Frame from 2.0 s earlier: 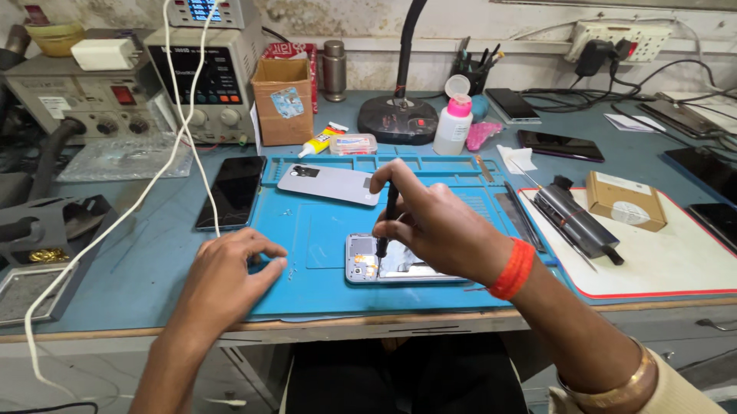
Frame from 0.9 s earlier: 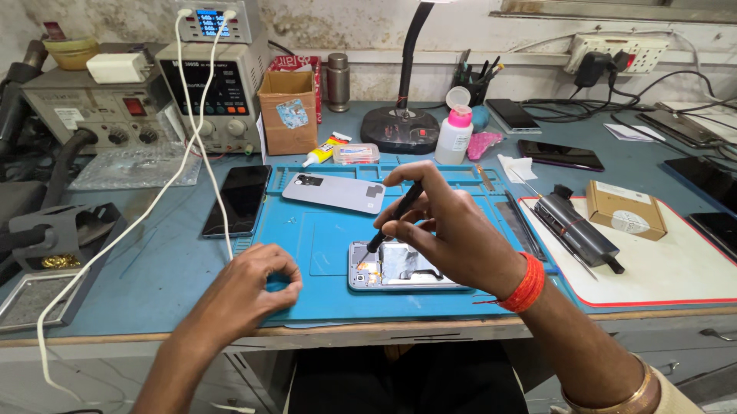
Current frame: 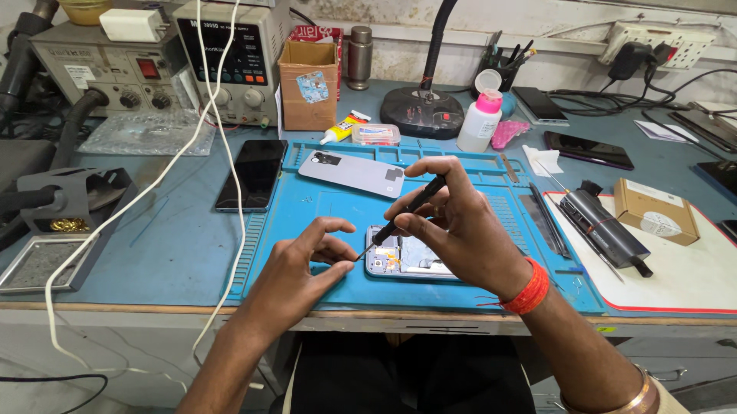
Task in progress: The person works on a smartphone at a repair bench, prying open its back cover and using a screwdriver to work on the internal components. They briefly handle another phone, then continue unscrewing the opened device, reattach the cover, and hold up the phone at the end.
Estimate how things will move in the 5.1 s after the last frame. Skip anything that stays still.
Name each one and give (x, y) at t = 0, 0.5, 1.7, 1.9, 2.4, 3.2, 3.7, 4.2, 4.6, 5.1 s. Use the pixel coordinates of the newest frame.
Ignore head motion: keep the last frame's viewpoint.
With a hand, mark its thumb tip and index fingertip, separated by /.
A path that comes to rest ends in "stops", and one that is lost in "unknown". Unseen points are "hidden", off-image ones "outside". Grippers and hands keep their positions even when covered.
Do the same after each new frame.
black precision screwdriver: (403, 214) (405, 214) (412, 207) (410, 213) (401, 218) (380, 220) (387, 219) (391, 222) (392, 223) (387, 226)
left hand: (351, 267)/(352, 231) (352, 266)/(354, 232) (366, 267)/(364, 229) (363, 268)/(363, 232) (367, 273)/(372, 238) (360, 276)/(354, 271) (363, 275)/(355, 275) (362, 279)/(362, 273) (366, 268)/(358, 269) (364, 260)/(356, 236)
right hand: (400, 219)/(412, 176) (400, 219)/(414, 176) (402, 217)/(416, 169) (403, 220)/(413, 175) (395, 223)/(396, 176) (362, 228)/(362, 177) (371, 225)/(383, 183) (384, 227)/(386, 188) (382, 235)/(374, 196) (373, 239)/(366, 195)

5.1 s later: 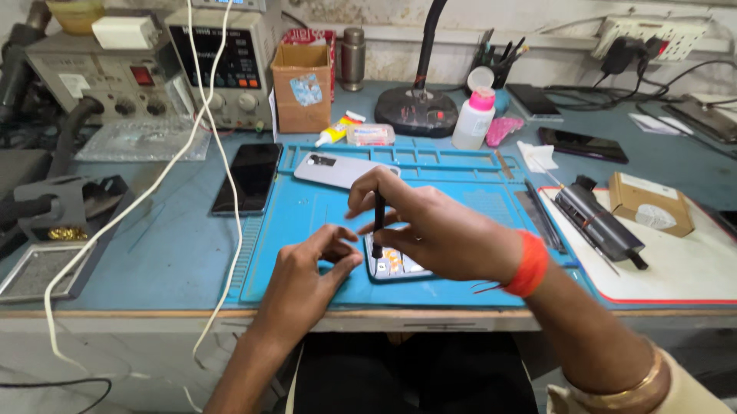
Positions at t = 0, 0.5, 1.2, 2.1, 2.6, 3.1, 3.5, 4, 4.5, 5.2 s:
black precision screwdriver: (379, 225) (386, 219) (393, 209) (398, 199) (393, 203) (385, 202) (390, 197) stops
opened smartphone with exposed internals: (413, 265) (417, 259) (420, 255) stops
left hand: (359, 260)/(351, 236) (372, 271)/(364, 239) (368, 263)/(362, 223) (364, 253)/(371, 214) (360, 253)/(368, 214) (339, 253)/(342, 226) (322, 258)/(312, 257) (314, 256)/(302, 249) (313, 255)/(296, 257) (360, 254)/(351, 228)
right hand: (366, 238)/(357, 194) (373, 229)/(382, 186) (382, 213)/(390, 168) (386, 205)/(389, 160) (389, 215)/(373, 171) (377, 211)/(363, 167) (378, 204)/(381, 161) (376, 207)/(368, 160) (379, 208)/(378, 167) (382, 204)/(390, 163)

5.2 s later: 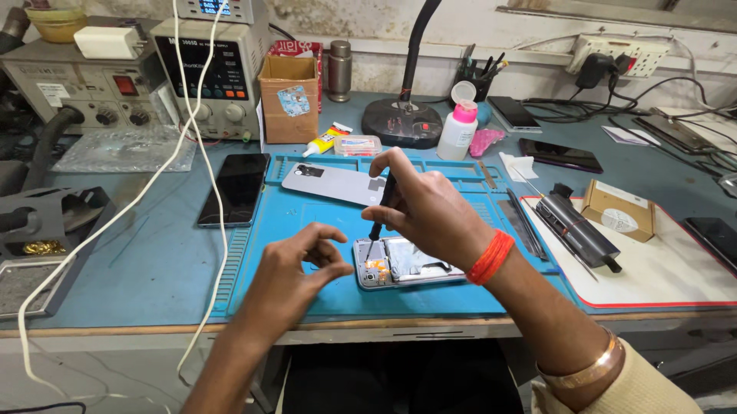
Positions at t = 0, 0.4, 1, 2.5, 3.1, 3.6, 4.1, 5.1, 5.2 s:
black precision screwdriver: (382, 210) (379, 209) (380, 212) (370, 222) (371, 215) (369, 220) (372, 214) (374, 214) (380, 209)
left hand: (349, 267)/(340, 241) (354, 259)/(349, 222) (359, 262)/(353, 221) (344, 266)/(351, 219) (327, 279)/(323, 266) (339, 284)/(336, 277) (343, 260)/(336, 245) (358, 255)/(356, 224) (359, 259)/(355, 225)
right hand: (371, 217)/(379, 176) (367, 219)/(368, 177) (367, 219)/(370, 177) (370, 236)/(346, 190) (360, 221)/(358, 182) (355, 228)/(349, 191) (358, 221)/(362, 183) (364, 223)/(361, 182) (372, 217)/(371, 178)

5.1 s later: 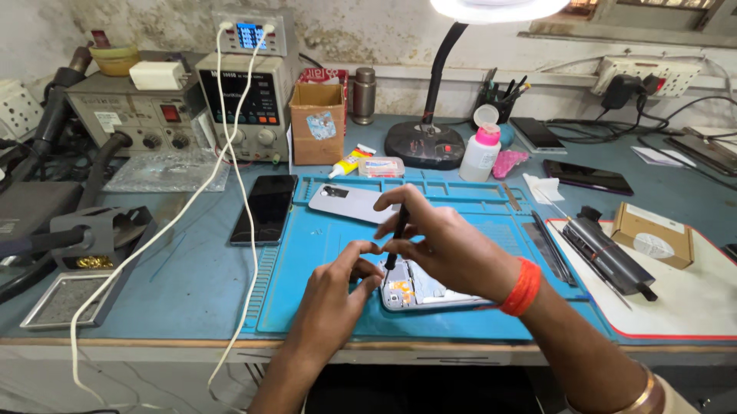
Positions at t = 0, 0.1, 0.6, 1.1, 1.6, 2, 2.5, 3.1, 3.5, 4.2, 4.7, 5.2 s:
black precision screwdriver: (397, 238) (403, 233) (424, 222) (431, 231) (426, 236) (425, 236) (427, 230) (424, 231) (427, 228) (429, 214) stops
left hand: (380, 278)/(379, 247) (381, 282)/(377, 248) (391, 278)/(384, 244) (393, 284)/(406, 246) (389, 282)/(403, 245) (363, 276)/(375, 242) (335, 297)/(330, 288) (326, 304)/(322, 297) (358, 284)/(348, 283) (394, 268)/(391, 232) (399, 268)/(402, 223) (399, 265)/(401, 216)
right hand: (387, 247)/(385, 207) (395, 241)/(394, 203) (416, 228)/(423, 188) (419, 235)/(424, 196) (418, 243)/(413, 207) (410, 239)/(413, 201) (417, 233)/(419, 203) (413, 235)/(416, 207) (414, 233)/(428, 201) (423, 214)/(438, 181) (422, 217)/(432, 182) (427, 218)/(431, 179)

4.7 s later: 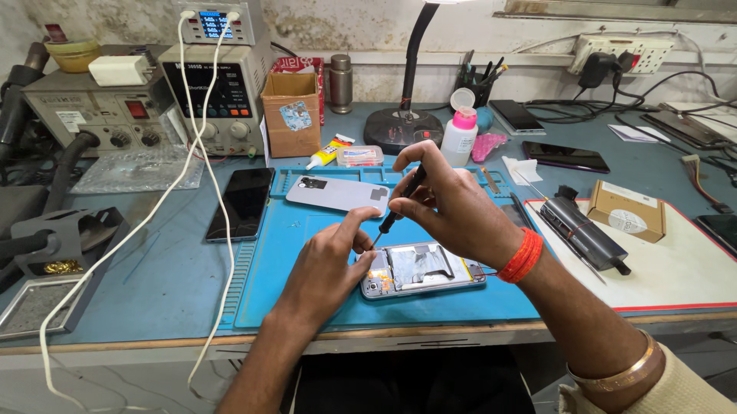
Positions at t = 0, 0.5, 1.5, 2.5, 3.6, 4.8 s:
black precision screwdriver: (401, 202) (405, 203) (390, 204) (394, 201) (396, 201) (374, 209)
left hand: (376, 257)/(377, 212) (376, 254)/(376, 205) (316, 236)/(326, 213) (320, 270)/(312, 265) (362, 252)/(359, 209) (344, 267)/(356, 216)
right hand: (395, 206)/(403, 170) (399, 207)/(401, 167) (375, 209)/(374, 165) (384, 208)/(378, 165) (383, 207)/(394, 169) (365, 219)/(364, 173)

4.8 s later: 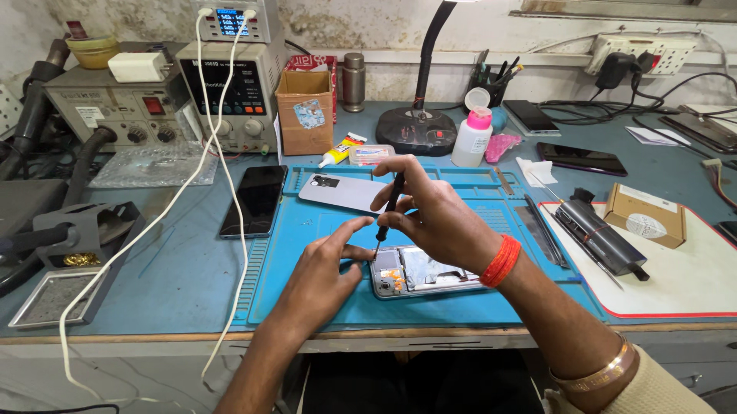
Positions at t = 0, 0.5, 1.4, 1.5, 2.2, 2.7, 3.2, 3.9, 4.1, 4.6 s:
left hand: (358, 267)/(370, 216) (355, 269)/(365, 215) (311, 292)/(310, 280) (312, 291)/(310, 281) (333, 276)/(324, 273) (360, 252)/(362, 230) (370, 259)/(369, 217) (364, 253)/(366, 215) (357, 255)/(369, 214) (341, 249)/(350, 227)
right hand: (380, 219)/(380, 173) (382, 223)/(366, 178) (381, 213)/(393, 183) (376, 216)/(383, 185) (373, 219)/(372, 182) (376, 217)/(387, 178) (376, 211)/(385, 173) (384, 207)/(387, 170) (380, 210)/(385, 172) (376, 206)/(374, 167)

